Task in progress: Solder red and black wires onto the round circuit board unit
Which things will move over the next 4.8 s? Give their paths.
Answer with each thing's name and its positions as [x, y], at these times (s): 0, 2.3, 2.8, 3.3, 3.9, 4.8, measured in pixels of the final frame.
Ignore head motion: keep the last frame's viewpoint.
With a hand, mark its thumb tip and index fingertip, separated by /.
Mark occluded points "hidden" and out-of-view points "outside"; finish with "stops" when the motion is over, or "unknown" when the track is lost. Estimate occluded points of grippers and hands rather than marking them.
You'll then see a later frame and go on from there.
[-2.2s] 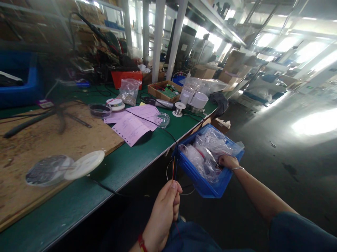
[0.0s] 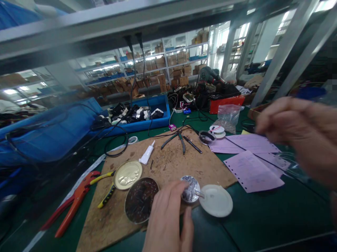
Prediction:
solder spool with blue label: hidden outside outside [146, 96] [195, 137] hidden
left hand: [183, 210]/[190, 191] outside outside [143, 42]/[148, 58] [212, 135]/[197, 123] [221, 93]/[216, 91]

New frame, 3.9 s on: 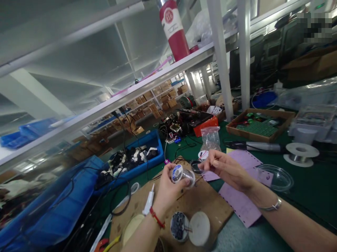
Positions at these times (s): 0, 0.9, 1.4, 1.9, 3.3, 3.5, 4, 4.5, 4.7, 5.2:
solder spool with blue label: [183, 176] hidden hidden [196, 185] [196, 186] [196, 185] [197, 188] stops
black soldering iron: [188, 112] [188, 112] [190, 112] [183, 113] hidden [179, 136] [163, 141] [98, 246] outside [111, 241]
black soldering iron stand: [199, 119] [199, 119] [199, 119] [195, 124] hidden [191, 149] stops
left hand: [188, 179]/[177, 169] [193, 127]/[190, 125] [196, 110]/[195, 111] [190, 113]/[188, 114] unknown

